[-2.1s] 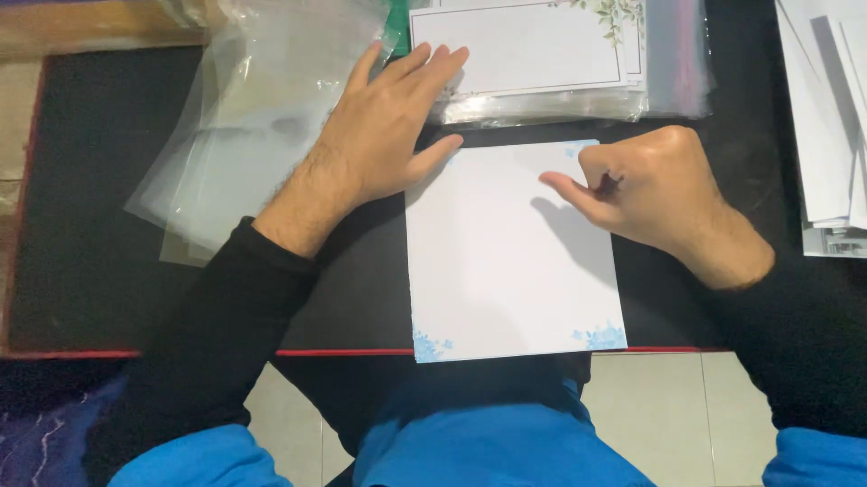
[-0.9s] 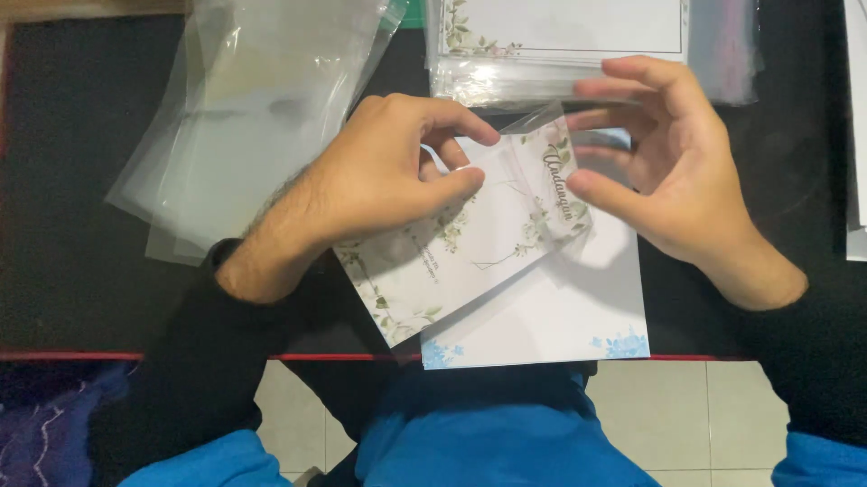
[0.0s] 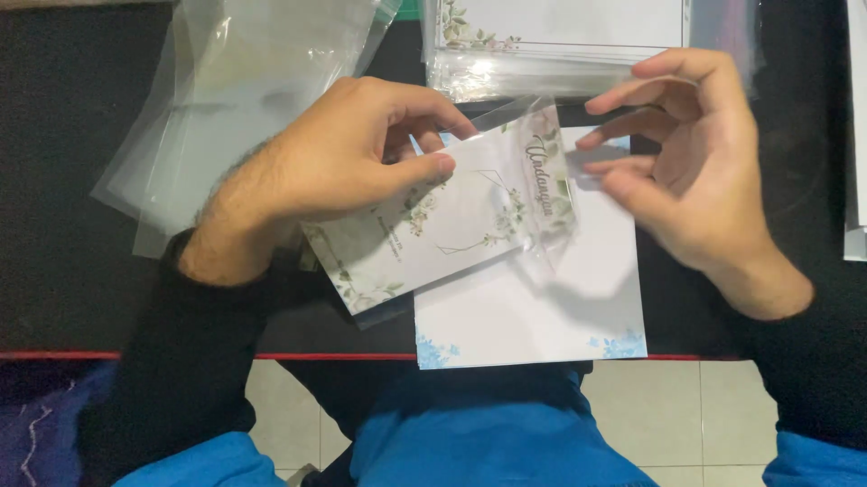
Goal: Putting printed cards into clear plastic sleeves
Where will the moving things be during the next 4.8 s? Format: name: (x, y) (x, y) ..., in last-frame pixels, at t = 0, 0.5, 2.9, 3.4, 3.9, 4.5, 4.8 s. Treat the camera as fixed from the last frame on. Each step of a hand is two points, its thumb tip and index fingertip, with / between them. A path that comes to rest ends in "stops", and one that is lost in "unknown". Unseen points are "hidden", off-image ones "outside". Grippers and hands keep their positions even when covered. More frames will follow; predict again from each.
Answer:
folded floral invitation card: (440, 210) (447, 215) hidden hidden (548, 177) (564, 182) (569, 215)
clear plastic sleeve: (444, 211) (416, 221) hidden hidden (261, 129) stops
right hand: (595, 174)/(643, 81) (504, 251)/(559, 144) unknown

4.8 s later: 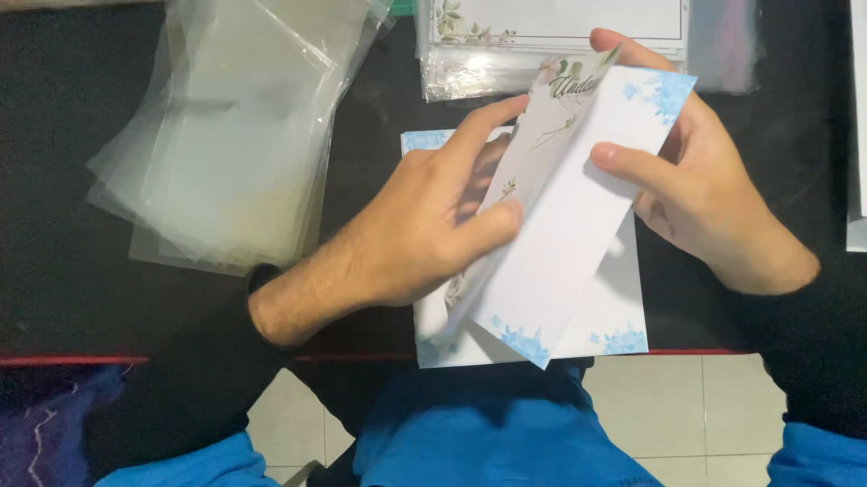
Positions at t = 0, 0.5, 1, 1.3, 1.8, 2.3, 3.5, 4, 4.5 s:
folded floral invitation card: (562, 210) (526, 245) (535, 243) (531, 244) (525, 244) stops
left hand: (515, 208)/(529, 102) (473, 205)/(487, 130) (499, 241)/(470, 136) (486, 238)/(462, 140) (479, 235)/(478, 142) (493, 246)/(475, 145) (498, 373)/(535, 198) (535, 310)/(522, 186) (535, 271)/(513, 159)
right hand: (596, 154)/(595, 38) (589, 187)/(584, 114) (596, 185)/(586, 133) (561, 229)/(561, 141) (546, 387)/(477, 221) (573, 390)/(500, 216) (572, 380)/(514, 208) (520, 385)/(493, 203) (510, 305)/(509, 233)

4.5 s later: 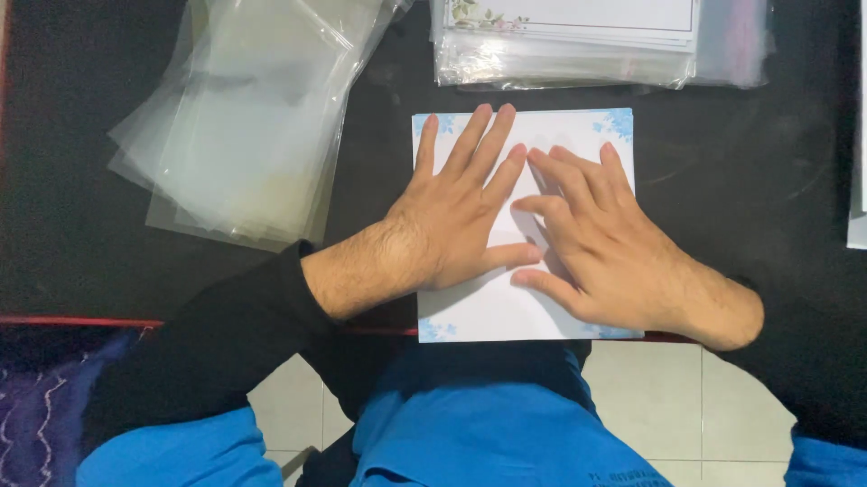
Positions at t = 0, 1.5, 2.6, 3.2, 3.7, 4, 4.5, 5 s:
left hand: (541, 253)/(525, 142) (520, 321)/(528, 312) (523, 330)/(529, 229) (521, 225)/(530, 144) (544, 244)/(530, 136) (543, 250)/(566, 166) (502, 215)/(543, 162) (559, 82)/(463, 105)
right hand: (516, 281)/(519, 211) (531, 292)/(519, 214) (539, 284)/(519, 215) (545, 327)/(519, 274) (538, 389)/(526, 332) (532, 363)/(542, 277) (543, 366)/(555, 256) (551, 355)/(562, 258)

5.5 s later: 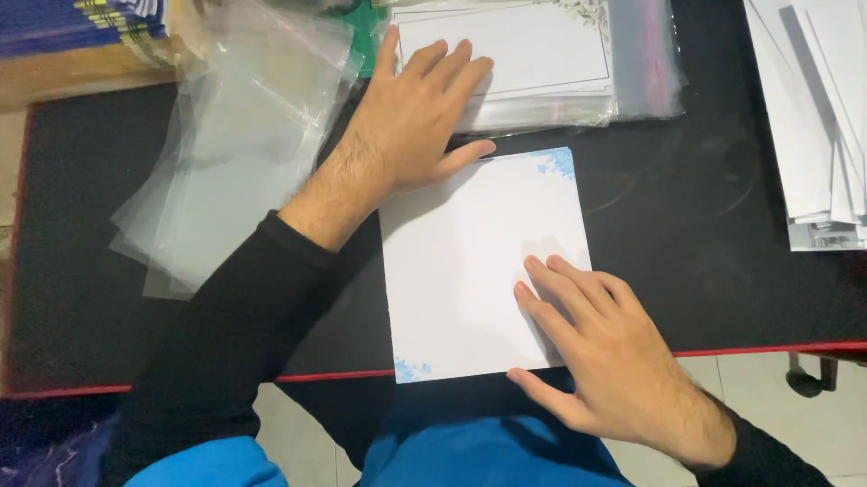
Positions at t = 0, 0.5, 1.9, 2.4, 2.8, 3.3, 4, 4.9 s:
folded floral invitation card: (501, 49) (513, 70) (390, 246) (394, 234) (392, 222) (391, 220) (420, 244) hidden
clear plastic sleeve: (528, 51) (541, 63) (426, 237) (428, 226) (423, 216) (421, 211) (432, 243) (264, 201)
left hand: (493, 146)/(484, 63) (454, 85)/(439, 89) (401, 212)/(404, 200) (398, 213)/(413, 184) (398, 194)/(407, 176) (396, 187)/(400, 173) (419, 217)/(432, 191) (289, 143)/(291, 139)
right hand: (508, 374)/(515, 291) (522, 362)/(510, 292) (544, 181)/(523, 155) (546, 189)/(535, 148) (563, 183)/(555, 164) (587, 169)/(588, 182) (547, 232)/(532, 205) unknown

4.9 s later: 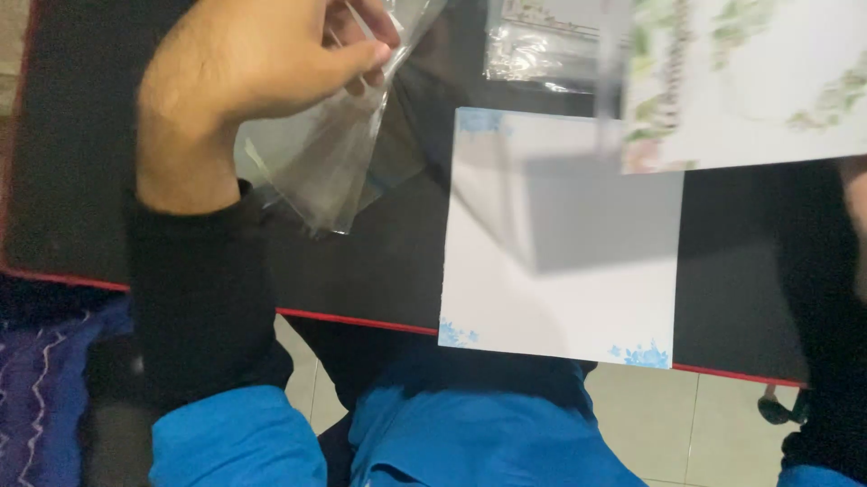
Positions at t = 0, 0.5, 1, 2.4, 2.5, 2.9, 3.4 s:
folded floral invitation card: hidden hidden (661, 212) (559, 220) (558, 218) (623, 234) (591, 246)
clear plastic sleeve: (345, 115) (326, 96) (312, 82) stops

